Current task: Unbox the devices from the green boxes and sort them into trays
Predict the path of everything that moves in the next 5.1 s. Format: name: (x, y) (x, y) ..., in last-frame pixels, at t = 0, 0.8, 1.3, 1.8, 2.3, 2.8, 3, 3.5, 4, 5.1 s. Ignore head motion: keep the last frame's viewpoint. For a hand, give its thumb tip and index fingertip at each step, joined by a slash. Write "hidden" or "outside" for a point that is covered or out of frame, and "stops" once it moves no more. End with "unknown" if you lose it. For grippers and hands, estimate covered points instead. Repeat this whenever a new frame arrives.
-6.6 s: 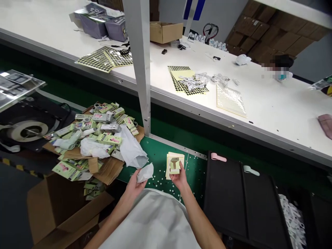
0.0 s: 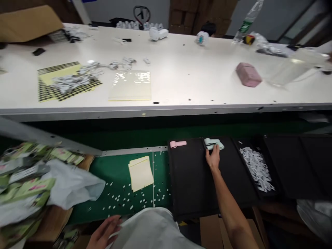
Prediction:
mint green handheld fan: (215, 147) hidden hidden (210, 153) stops
green product box: hidden hidden (3, 212) (64, 201) (67, 229) (102, 205) (93, 211) (99, 200) (96, 200) (98, 196)
right hand: (207, 149)/(213, 144) (103, 206)/(106, 203) (15, 213)/(13, 208) (59, 205)/(70, 198) (74, 216)/(81, 211) (99, 211)/(119, 186) (77, 233)/(99, 199) (116, 194)/(119, 192) (106, 199)/(115, 188) (73, 216)/(85, 194)

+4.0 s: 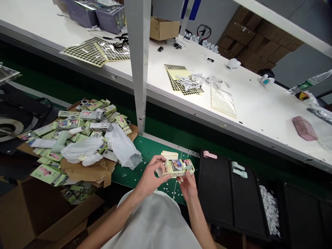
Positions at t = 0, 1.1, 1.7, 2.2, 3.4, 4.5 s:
green product box: (179, 167) (169, 165) (170, 170) (179, 167) (180, 180) (192, 171)
left hand: (170, 174)/(162, 175) (162, 161)/(164, 162) (162, 158)/(168, 161) (167, 159)/(170, 161) (166, 177)/(167, 172) (133, 166)/(137, 164)
right hand: (186, 169)/(183, 165) (165, 171)/(171, 159) (167, 175)/(172, 164) (188, 170)/(188, 162) (185, 187)/(189, 173) (194, 179)/(197, 168)

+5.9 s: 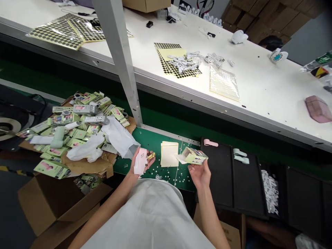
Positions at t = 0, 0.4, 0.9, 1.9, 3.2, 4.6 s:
green product box: (193, 156) (196, 165) (194, 164) (143, 211) hidden hidden
small white wrapper sleeve: (141, 161) (130, 171) (124, 193) outside outside (174, 171)
pink handheld fan: (141, 160) (134, 169) (129, 193) outside outside (175, 172)
small yellowish cable bundle: (151, 156) (142, 165) (137, 182) outside hidden hidden
left hand: (141, 148)/(146, 150) (129, 157)/(136, 159) (119, 178)/(127, 177) outside (52, 244)/(57, 238) (166, 158)/(166, 161)
right hand: (204, 158)/(199, 153) (201, 158)/(193, 155) (197, 157)/(189, 156) (137, 200)/(134, 199) (137, 219)/(144, 210) (185, 169)/(182, 175)

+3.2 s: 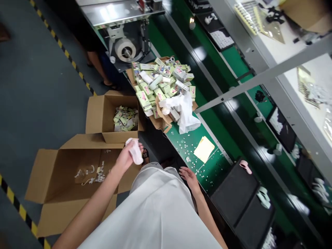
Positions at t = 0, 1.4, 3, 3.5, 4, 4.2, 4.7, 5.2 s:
small white wrapper sleeve: (135, 151) (237, 159) hidden hidden hidden hidden hidden hidden
pink handheld fan: (135, 151) (280, 159) (236, 162) (270, 175) (263, 171) (263, 170) (271, 168) (271, 168)
large white plastic bag: (187, 114) (187, 114) (187, 114) (187, 114) (187, 114) (187, 114) (187, 112) (200, 125)
left hand: (134, 141)/(137, 140) (225, 146)/(222, 149) unknown
right hand: (181, 169)/(180, 168) (264, 163)/(251, 166) (231, 170)/(225, 177) (254, 174)/(254, 175) (246, 163)/(243, 165) (246, 164)/(245, 165) (236, 159)/(231, 161) (222, 142)/(219, 133)

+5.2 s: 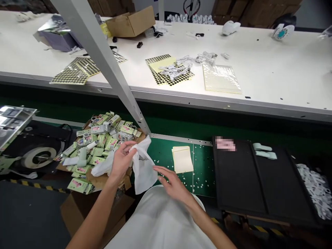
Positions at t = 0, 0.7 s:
large white plastic bag: (143, 166) (160, 171)
left hand: (139, 148)/(136, 144) (173, 146)/(171, 145)
right hand: (158, 177)/(151, 169) (165, 165)/(166, 160)

